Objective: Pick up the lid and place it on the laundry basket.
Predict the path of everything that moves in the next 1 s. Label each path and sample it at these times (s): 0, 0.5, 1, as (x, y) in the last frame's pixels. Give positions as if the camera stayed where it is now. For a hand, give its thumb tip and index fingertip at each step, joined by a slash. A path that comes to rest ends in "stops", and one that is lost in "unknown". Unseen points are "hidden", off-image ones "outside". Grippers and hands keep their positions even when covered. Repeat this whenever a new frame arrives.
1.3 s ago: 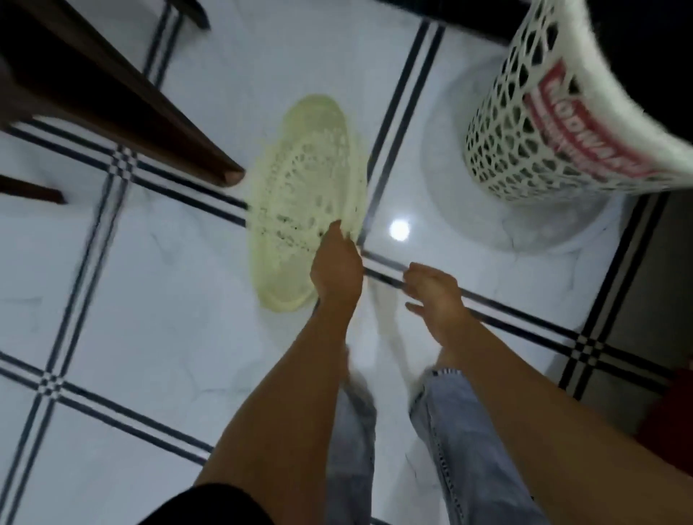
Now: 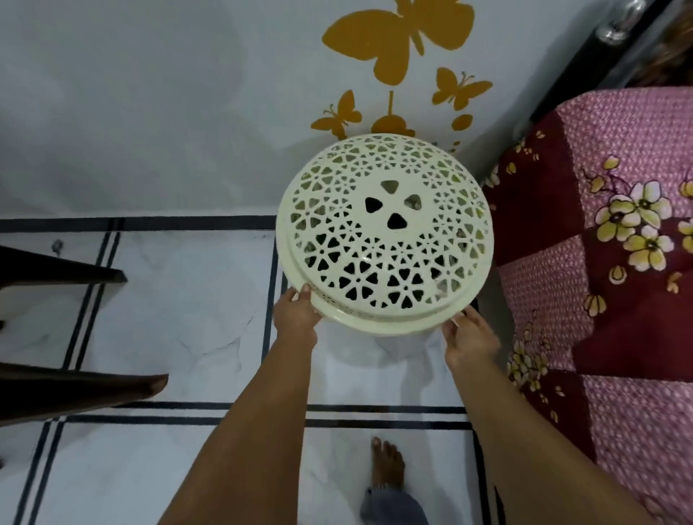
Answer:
left hand: (309, 288)/(305, 286) (314, 305)/(303, 291) (318, 316)/(317, 307)
right hand: (449, 315)/(454, 307) (451, 307)/(454, 303) (436, 320)/(432, 313)

